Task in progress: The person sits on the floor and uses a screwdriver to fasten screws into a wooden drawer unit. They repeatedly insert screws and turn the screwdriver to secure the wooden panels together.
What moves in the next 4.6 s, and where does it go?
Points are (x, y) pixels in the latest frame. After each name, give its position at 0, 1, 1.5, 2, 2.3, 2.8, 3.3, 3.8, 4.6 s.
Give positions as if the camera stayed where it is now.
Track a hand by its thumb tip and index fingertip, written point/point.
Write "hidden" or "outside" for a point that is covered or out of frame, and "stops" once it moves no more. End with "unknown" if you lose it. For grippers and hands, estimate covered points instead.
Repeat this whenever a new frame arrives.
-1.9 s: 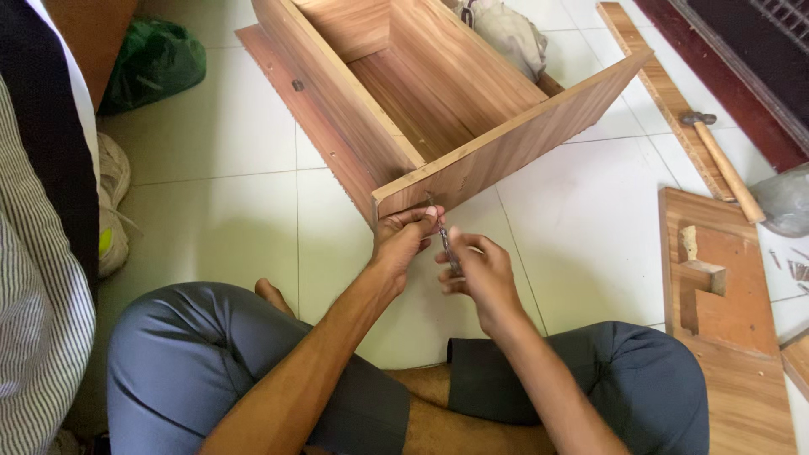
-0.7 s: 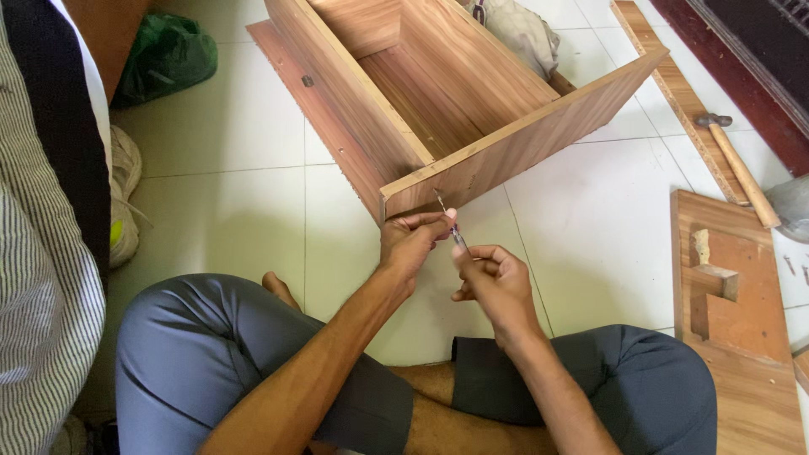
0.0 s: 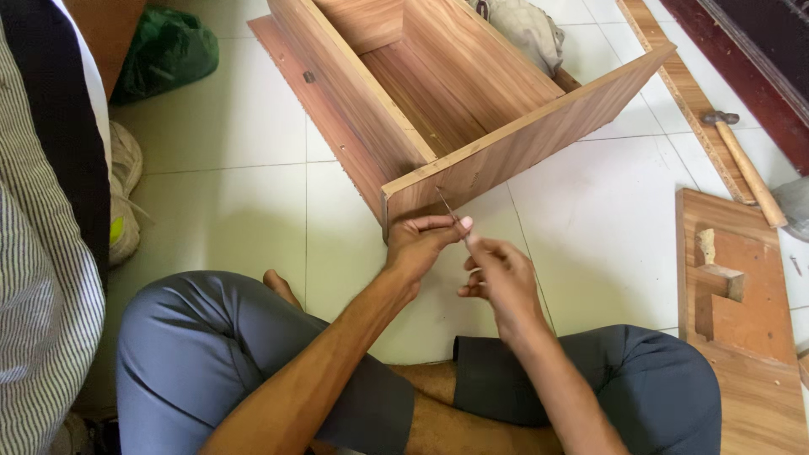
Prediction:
left hand: (466, 226)/(462, 226) (463, 224)/(456, 229) (464, 220)/(467, 226) (463, 219)/(471, 227) (466, 222)/(466, 230) (466, 221)/(466, 229) (460, 220)/(463, 229) (453, 224)/(458, 219) (450, 213)/(464, 221)
right hand: (478, 241)/(467, 252) (466, 247)/(462, 251) (475, 244)/(464, 255) (475, 242)/(461, 256) (469, 251)/(465, 253) (475, 250)/(460, 260) (464, 249)/(462, 247) (466, 245)/(450, 251) (465, 244)/(458, 258)

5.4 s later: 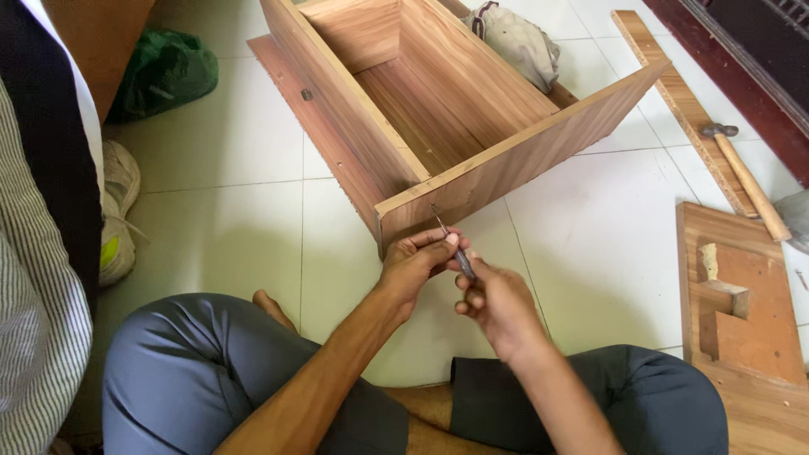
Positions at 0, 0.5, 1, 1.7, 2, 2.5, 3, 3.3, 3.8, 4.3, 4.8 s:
small screwdriver: (460, 258) (458, 251) (457, 251) (457, 251) (461, 257) (454, 253) (455, 252) (460, 247) (458, 246) (455, 242) (446, 241)
right hand: (467, 256)/(453, 263) (467, 255)/(455, 269) (466, 256)/(458, 264) (463, 257)/(459, 265) (467, 254)/(459, 266) (464, 250)/(449, 258) (461, 252)/(447, 262) (466, 247)/(458, 263) (464, 249)/(457, 260) (463, 241)/(453, 261) (448, 246)/(450, 252)

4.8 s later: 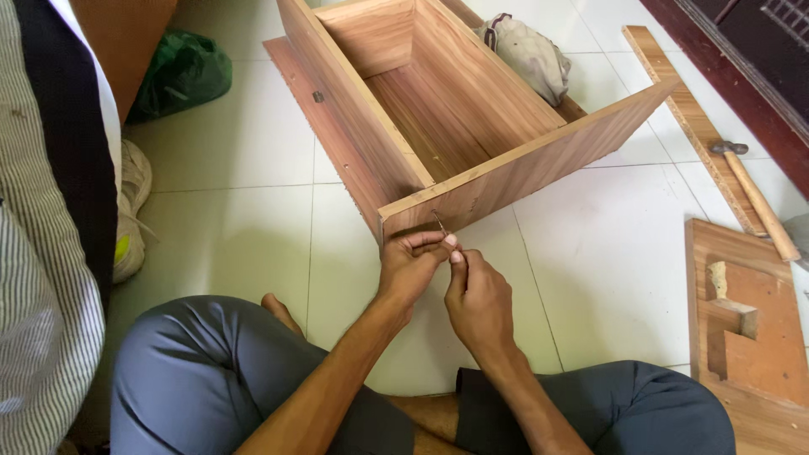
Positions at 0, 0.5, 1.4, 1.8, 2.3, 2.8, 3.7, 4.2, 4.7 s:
small screwdriver: (454, 249) (458, 235) (449, 228) (455, 228) (450, 225) (450, 227) (595, 279) outside (795, 271)
wooden drawer unit: (454, 114) (455, 117) (446, 116) (446, 114) (443, 115) (442, 114) (443, 140) hidden hidden
left hand: (455, 238)/(456, 240) (416, 228)/(434, 152) (403, 229)/(434, 166) (400, 231)/(433, 166) (402, 229)/(433, 166) (410, 225)/(433, 163) (419, 221)/(414, 185) unknown
right hand: (456, 254)/(457, 260) (457, 236)/(464, 253) (445, 228)/(453, 244) (457, 223)/(446, 241) (450, 223)/(449, 242) (446, 224)/(438, 248) (570, 272)/(570, 272) (806, 287)/outside (778, 274)/(782, 275)

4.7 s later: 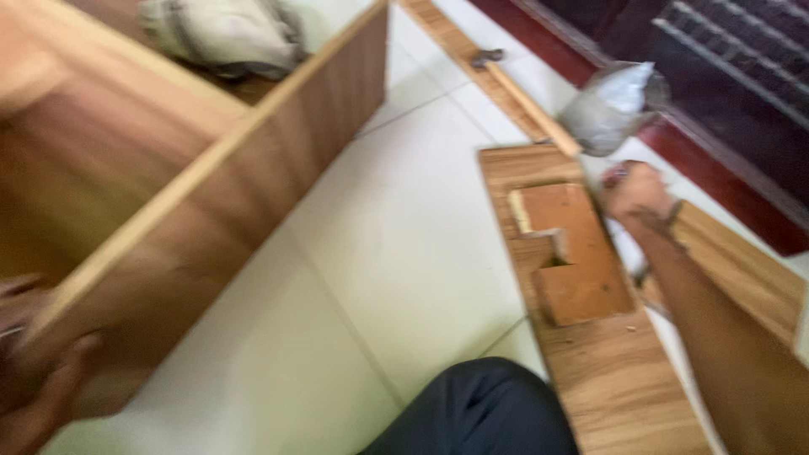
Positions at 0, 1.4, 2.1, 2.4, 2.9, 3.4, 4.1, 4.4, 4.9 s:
small screwdriver: (616, 176) (235, 346) (224, 346) (216, 339) (208, 338) (209, 346) (208, 345) (219, 336) (212, 381)
metal screw: hidden (170, 370) (152, 368) (164, 348) (158, 346) (150, 352) (145, 355) (165, 349) (164, 350)
right hand: (603, 183)/(607, 182) (182, 366)/(190, 355) (170, 359)/(180, 354) (183, 340)/(182, 356) (173, 342)/(177, 354) (160, 353)/(181, 349) (156, 351)/(178, 353) (183, 342)/(200, 346) (204, 394)/(197, 371)

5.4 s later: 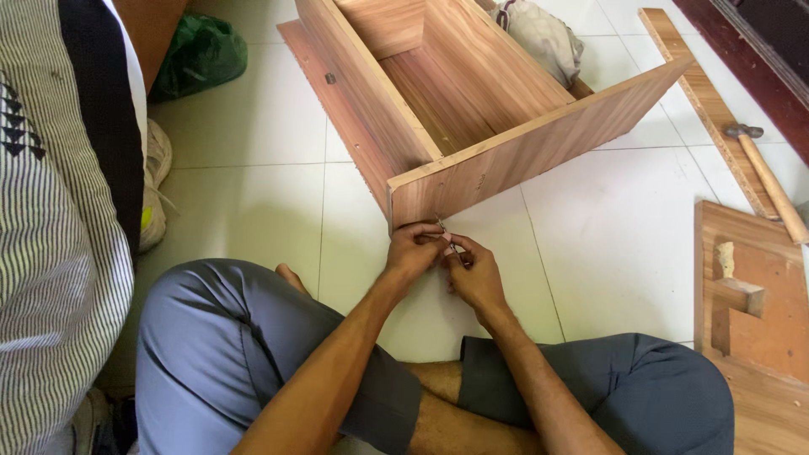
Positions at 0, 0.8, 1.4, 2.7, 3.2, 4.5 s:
right hand: (445, 251)/(442, 236) (453, 259)/(455, 267) (456, 264)/(455, 269) (457, 255)/(454, 269) (464, 254)/(457, 268) (463, 251)/(453, 260)

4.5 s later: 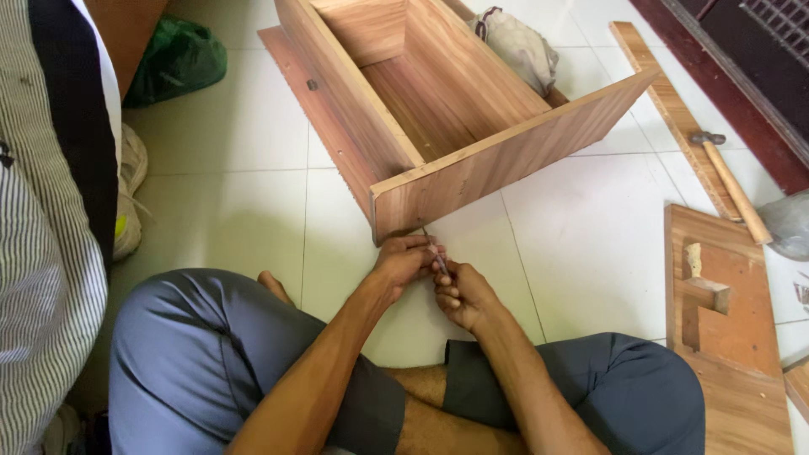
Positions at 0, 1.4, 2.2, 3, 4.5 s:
small screwdriver: (439, 259) (437, 255) (437, 254) (433, 253) (438, 225)
left hand: (433, 249)/(437, 242) (432, 243)/(432, 241) (433, 239)/(435, 241) (432, 238)/(431, 239) (433, 218)/(442, 209)
right hand: (446, 257)/(436, 266) (445, 255)/(433, 266) (440, 254)/(430, 270) (436, 248)/(432, 265) (439, 239)/(446, 238)

